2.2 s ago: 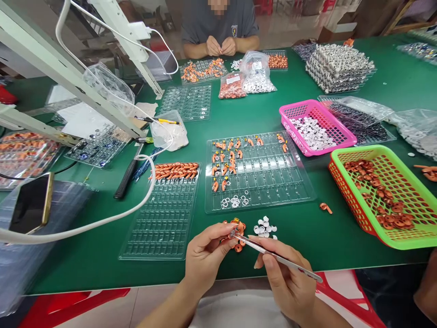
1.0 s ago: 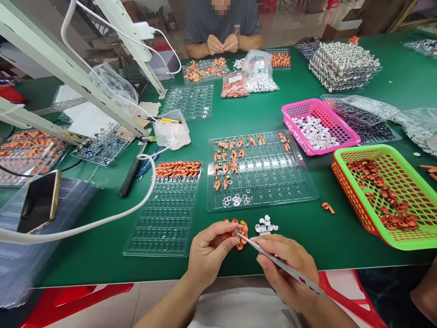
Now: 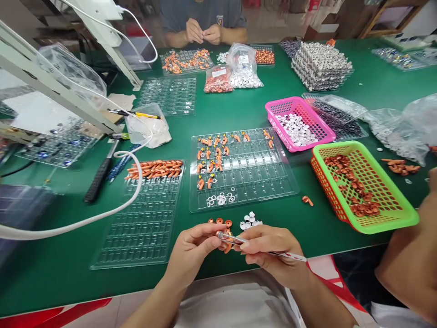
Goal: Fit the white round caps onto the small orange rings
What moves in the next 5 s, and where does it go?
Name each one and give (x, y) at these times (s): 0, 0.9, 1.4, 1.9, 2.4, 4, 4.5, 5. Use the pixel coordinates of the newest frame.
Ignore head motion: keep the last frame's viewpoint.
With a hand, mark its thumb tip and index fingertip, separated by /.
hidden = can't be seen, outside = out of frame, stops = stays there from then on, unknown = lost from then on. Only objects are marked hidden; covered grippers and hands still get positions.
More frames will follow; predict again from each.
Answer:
metal tweezers: (259, 248) (266, 257) (260, 266) (260, 261) (307, 220) (147, 129) hidden hidden
orange earbud body: (223, 237) (225, 239) (224, 237) (225, 236) (219, 234) outside (192, 277) (238, 253)
left hand: (222, 237)/(225, 228) (226, 240)/(229, 232) (223, 240)/(225, 230) (225, 235)/(226, 228) (217, 232)/(218, 225) outside/(119, 299) unknown
right hand: (251, 260)/(244, 253) (254, 259)/(245, 260) (251, 263)/(243, 262) (253, 258)/(244, 256) (287, 216)/(284, 213) (149, 134)/(154, 128) unknown

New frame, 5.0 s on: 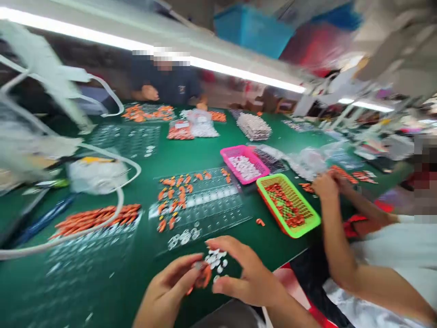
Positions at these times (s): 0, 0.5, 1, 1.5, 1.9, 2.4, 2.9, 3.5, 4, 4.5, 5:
orange earbud body: (201, 277) (225, 262) (219, 265) (218, 258) (221, 260) (242, 248) (247, 248) (249, 253) (245, 260) (244, 260) (237, 270)
orange round cap: hidden hidden hidden (204, 265) (205, 266) (196, 269) (229, 259) (229, 253) stops
right hand: (208, 294)/(207, 246) (225, 267)/(224, 264) (214, 267)/(219, 273) (219, 258)/(222, 265) (218, 259)/(221, 266) (242, 247)/(243, 254) (246, 247)/(245, 253) (248, 255)/(250, 258) (242, 262)/(244, 266) (242, 261)/(244, 265) (236, 271)/(236, 274)

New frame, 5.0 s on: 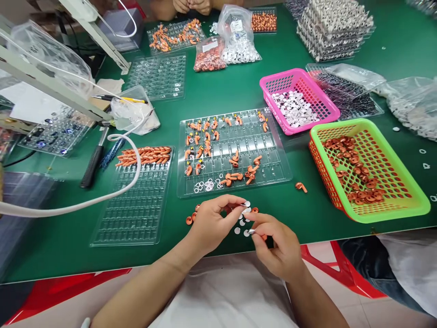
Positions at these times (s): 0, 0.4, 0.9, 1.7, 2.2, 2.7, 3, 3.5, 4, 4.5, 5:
orange earbud body: (259, 235) (257, 226) (250, 234) (257, 223) (250, 224) (248, 224) (256, 220) (275, 215) (270, 217) (262, 217) (238, 232)
white round cap: hidden hidden (237, 205) (237, 222) (238, 221) (238, 220) (237, 218) (241, 210) hidden hidden hidden
left hand: (241, 207)/(245, 205) (233, 203)/(243, 194) (237, 204)/(242, 203) (240, 229)/(244, 221) (239, 225)/(241, 219) (237, 222)/(241, 218) (236, 221)/(239, 216) (239, 212)/(245, 204) (200, 201)/(208, 194) (213, 205)/(215, 210) (229, 213)/(237, 213)
right hand: (258, 234)/(257, 240) (255, 226)/(254, 232) (249, 234)/(247, 242) (254, 226)/(253, 231) (248, 225)/(248, 233) (244, 223)/(247, 233) (254, 219)/(254, 227) (272, 214)/(271, 220) (271, 218)/(270, 224) (260, 220)/(258, 226) (240, 234)/(234, 237)

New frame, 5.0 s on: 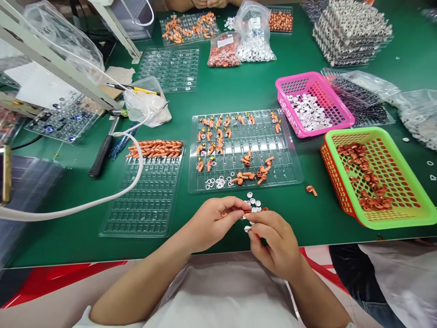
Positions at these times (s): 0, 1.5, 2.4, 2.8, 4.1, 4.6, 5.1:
orange earbud body: (253, 231) (253, 217) (252, 220) (252, 221) (252, 216) (252, 221) (248, 219)
left hand: (245, 212)/(252, 212) (242, 217)/(250, 214) (243, 221)/(250, 217) (242, 223)/(250, 218) (244, 221)/(247, 216) (244, 227)/(250, 225) (244, 221)/(245, 218)
right hand: (254, 233)/(249, 235) (251, 217)/(250, 223) (249, 222)/(250, 227) (249, 222)/(250, 229) (248, 217)/(248, 217) (246, 221)/(252, 223) (247, 222)/(246, 217)

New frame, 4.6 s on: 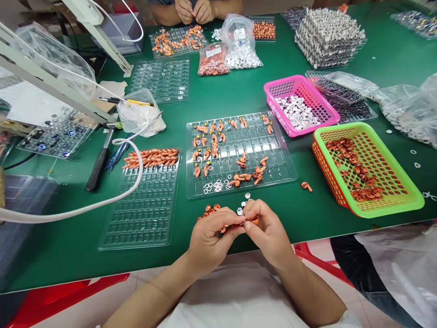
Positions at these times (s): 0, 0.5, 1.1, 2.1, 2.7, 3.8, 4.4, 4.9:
orange earbud body: (251, 220) (247, 218) (247, 218) (243, 217) (247, 220) (241, 239) (248, 230) (245, 227)
left hand: (244, 227)/(249, 224) (243, 221)/(244, 218) (244, 218)/(244, 218) (238, 218)/(242, 217) (239, 223)/(250, 214) (246, 243)/(242, 244) (250, 234)/(253, 232) (246, 232)/(252, 226)
right hand: (245, 221)/(251, 222) (246, 222)/(245, 217) (250, 224)/(244, 215) (245, 223)/(241, 219) (249, 220)/(246, 224) (245, 237)/(238, 244) (249, 230)/(241, 231) (248, 227)/(242, 226)

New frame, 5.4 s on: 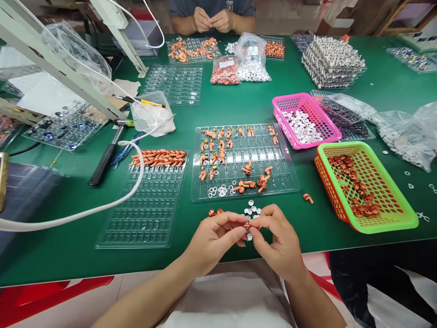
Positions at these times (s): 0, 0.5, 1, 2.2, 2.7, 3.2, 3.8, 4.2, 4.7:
right hand: (254, 229)/(249, 227) (253, 230)/(247, 227) (251, 231)/(242, 227) (251, 225)/(247, 219) (251, 226)/(251, 229) (248, 227)/(248, 232) (252, 225)/(254, 231) (252, 226)/(253, 234) (251, 228)/(251, 236)

